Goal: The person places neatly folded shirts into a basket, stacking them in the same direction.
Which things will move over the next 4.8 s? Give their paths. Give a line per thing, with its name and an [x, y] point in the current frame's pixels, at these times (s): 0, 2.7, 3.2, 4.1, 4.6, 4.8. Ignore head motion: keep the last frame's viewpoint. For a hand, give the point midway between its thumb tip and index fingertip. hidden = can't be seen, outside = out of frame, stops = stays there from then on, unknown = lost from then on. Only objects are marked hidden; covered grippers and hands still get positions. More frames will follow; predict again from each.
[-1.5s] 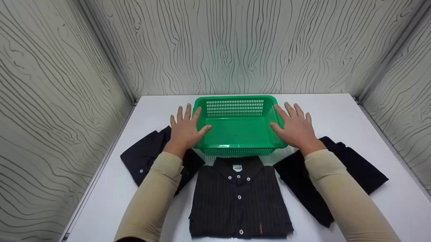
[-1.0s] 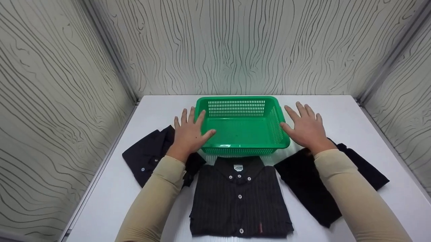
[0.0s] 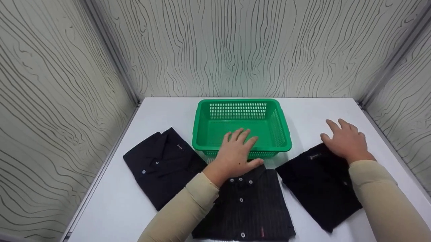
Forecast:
left hand: [266, 154] [303, 189] [300, 183] [308, 185] [310, 186] [312, 185]

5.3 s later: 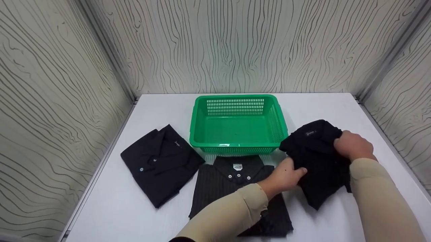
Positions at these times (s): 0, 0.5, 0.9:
folded plain black shirt: [322, 162] [301, 147] [283, 138]
left hand: [306, 171] [282, 155] [256, 139]
right hand: [348, 148] [334, 132] [319, 121]

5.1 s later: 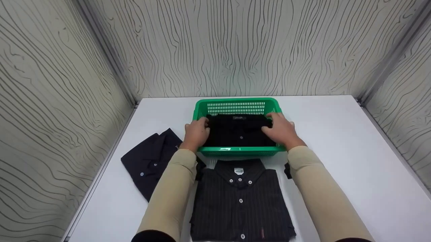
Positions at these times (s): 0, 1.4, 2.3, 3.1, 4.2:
folded dark gray pinstriped shirt: [242, 202] [242, 202] [242, 202] [242, 201] [242, 163]
left hand: [214, 130] [201, 168] [213, 192] [217, 190] [208, 158]
right hand: [271, 126] [283, 177] [278, 197] [272, 193] [282, 158]

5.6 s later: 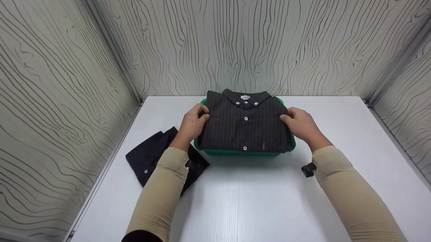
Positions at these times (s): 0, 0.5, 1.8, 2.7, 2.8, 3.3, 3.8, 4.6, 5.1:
folded dark gray pinstriped shirt: [246, 122] [245, 118] [244, 130] stops
left hand: [214, 120] [215, 117] [218, 129] [218, 133] [218, 133] [215, 131] [182, 124] [157, 147] [158, 152]
right hand: [288, 123] [285, 117] [282, 129] [282, 124] [282, 125] [277, 131] [236, 172] [214, 189] [212, 185]

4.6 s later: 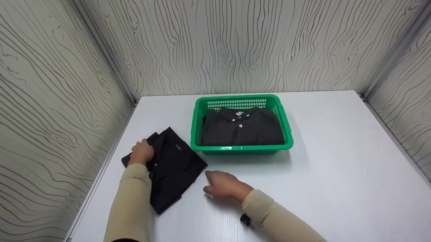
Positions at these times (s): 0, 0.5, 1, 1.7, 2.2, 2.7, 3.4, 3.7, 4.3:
folded dark navy shirt: [165, 168] [166, 169] [172, 175] [171, 175] [169, 177] [172, 171] [190, 152] [202, 143] hidden
left hand: [153, 149] [154, 154] [156, 165] [154, 165] [155, 164] [159, 161] [171, 145] [180, 136] unknown
right hand: [212, 189] [210, 186] [205, 181] [202, 175] [194, 178] [197, 165] [226, 136] [244, 124] unknown

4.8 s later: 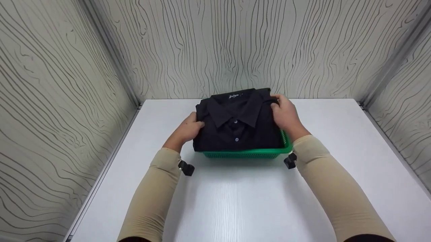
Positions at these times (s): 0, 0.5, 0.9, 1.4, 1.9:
right hand: [278, 105] [280, 110] [279, 112] [278, 115] unknown

